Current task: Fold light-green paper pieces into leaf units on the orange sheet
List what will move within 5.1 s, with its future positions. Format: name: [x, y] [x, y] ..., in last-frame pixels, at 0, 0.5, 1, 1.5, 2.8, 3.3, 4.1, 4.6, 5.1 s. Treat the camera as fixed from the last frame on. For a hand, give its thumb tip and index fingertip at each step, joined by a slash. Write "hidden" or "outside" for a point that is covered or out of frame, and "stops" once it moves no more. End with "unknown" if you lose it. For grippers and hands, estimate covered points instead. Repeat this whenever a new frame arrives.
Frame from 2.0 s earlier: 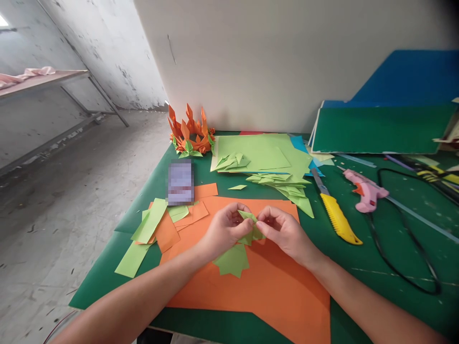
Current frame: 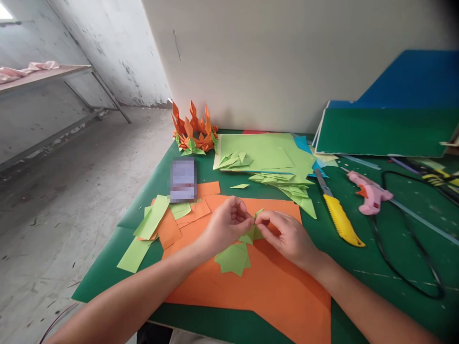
light-green folded paper leaf: [257, 216] [256, 219] [261, 216] [262, 218] [265, 214] [265, 216] [267, 214] [258, 221] [249, 196]
left hand: [258, 222]/[244, 214] [256, 224]/[245, 213] [261, 227]/[247, 214] [254, 226]/[246, 218] [254, 221]/[247, 213] [263, 223]/[252, 228] [265, 219]/[255, 227] [265, 222]/[249, 228] [245, 200]/[237, 207]
right hand: [259, 224]/[258, 228] [261, 222]/[261, 224] [260, 222]/[272, 220] [260, 222]/[271, 214] [266, 213]/[265, 212] [263, 217]/[263, 216] [268, 217]/[269, 203] [261, 217]/[264, 220] [259, 215]/[257, 204]

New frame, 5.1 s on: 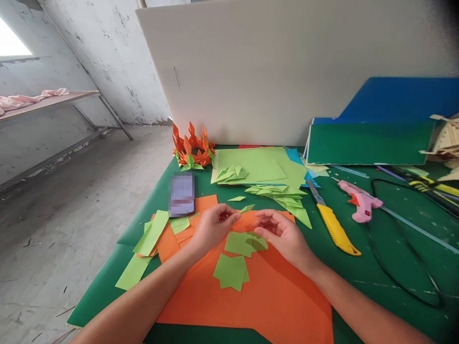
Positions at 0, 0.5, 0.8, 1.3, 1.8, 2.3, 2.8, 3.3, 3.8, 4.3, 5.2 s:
light-green folded paper leaf: [246, 208] [234, 192] stops
light-green paper rectangle: [240, 243] [238, 243] [243, 249] [248, 227] [250, 229] [256, 230] [255, 234] [255, 234] [252, 231] [246, 230] [246, 230]
left hand: [242, 213]/[235, 220] [234, 210]/[235, 207] [251, 238]/[249, 224] [245, 223]/[244, 214] [257, 233]/[249, 227] [255, 234]/[253, 229] [255, 234]/[255, 232] [255, 234]/[256, 233] [249, 232]/[253, 234] [245, 232]/[251, 236] [242, 232]/[245, 244]
right hand: [256, 227]/[254, 216] [247, 249]/[238, 240] [253, 239]/[250, 241] [253, 244]/[253, 221] [255, 232]/[260, 234] [257, 228]/[257, 216] [258, 225]/[256, 227] [259, 226]/[260, 228] [260, 222]/[260, 219] [255, 234]/[245, 234] [256, 233]/[246, 234]

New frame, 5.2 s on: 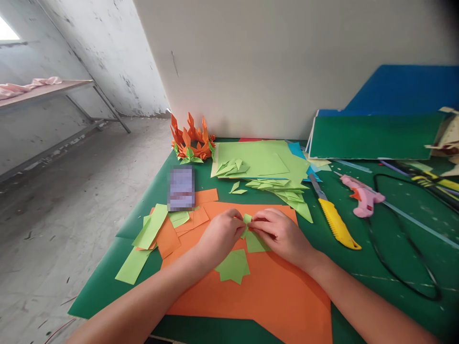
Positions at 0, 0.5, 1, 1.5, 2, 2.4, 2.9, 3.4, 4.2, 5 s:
light-green paper rectangle: [246, 224] [247, 224] [247, 224] [254, 230] [256, 230] [254, 228] [251, 223] [248, 227] stops
left hand: [242, 226]/[245, 237] [244, 225]/[246, 236] [243, 225]/[247, 232] [257, 228]/[249, 221] [261, 233]/[252, 226] [255, 231]/[249, 225] [252, 224]/[247, 213] [241, 226]/[245, 228] [244, 231]/[248, 227] [243, 235]/[248, 228]
right hand: [256, 227]/[246, 227] [255, 227]/[248, 230] [259, 219]/[249, 213] [256, 229]/[245, 217] [259, 230]/[246, 220] [263, 229]/[250, 221] [261, 234]/[254, 233] [254, 235]/[253, 238] [252, 232]/[257, 236] [256, 238]/[249, 239]

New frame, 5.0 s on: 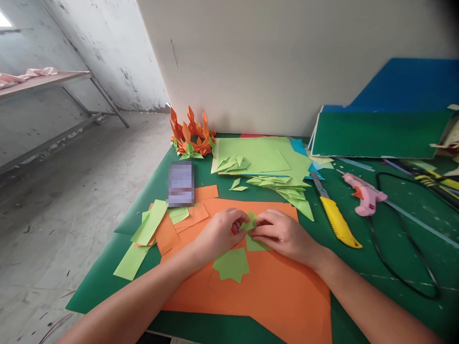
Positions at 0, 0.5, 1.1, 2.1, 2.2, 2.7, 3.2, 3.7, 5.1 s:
light-green paper rectangle: [248, 224] [248, 224] [247, 225] [248, 225] [249, 224] [258, 221] [260, 223] [255, 230] [252, 229]
left hand: [243, 232]/[248, 225] [237, 233]/[248, 224] [238, 233]/[247, 223] [243, 233]/[248, 223] [242, 234]/[249, 224] [242, 219]/[254, 220] [248, 223]/[254, 222] [247, 224]/[250, 229] [250, 230]/[246, 233]
right hand: [256, 236]/[249, 236] [257, 237]/[249, 237] [255, 240]/[244, 236] [260, 237]/[252, 239] [261, 233]/[255, 237] [263, 219]/[261, 209] [268, 220]/[268, 208] [261, 221]/[252, 211] [260, 225]/[253, 229]

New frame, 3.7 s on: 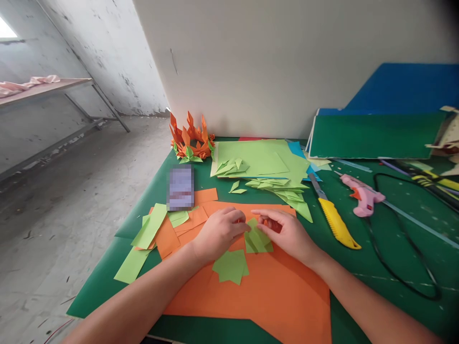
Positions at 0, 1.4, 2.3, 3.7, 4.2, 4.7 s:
right hand: [260, 224]/[251, 213] [259, 227]/[252, 231] [258, 228]/[251, 232] [256, 229]/[258, 230] [257, 228]/[260, 233] [255, 231]/[256, 238]

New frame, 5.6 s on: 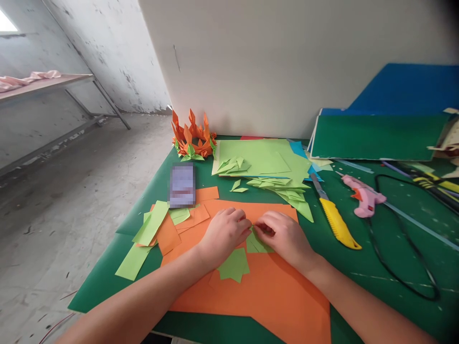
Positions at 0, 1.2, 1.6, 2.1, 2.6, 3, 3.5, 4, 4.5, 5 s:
right hand: [258, 226]/[261, 234] [258, 231]/[256, 236] [257, 230]/[259, 236] [258, 229]/[259, 237] [257, 230]/[259, 238] [257, 230]/[259, 238] [258, 230]/[259, 237] [260, 231]/[263, 239] [266, 233]/[273, 244] [264, 237]/[262, 236]

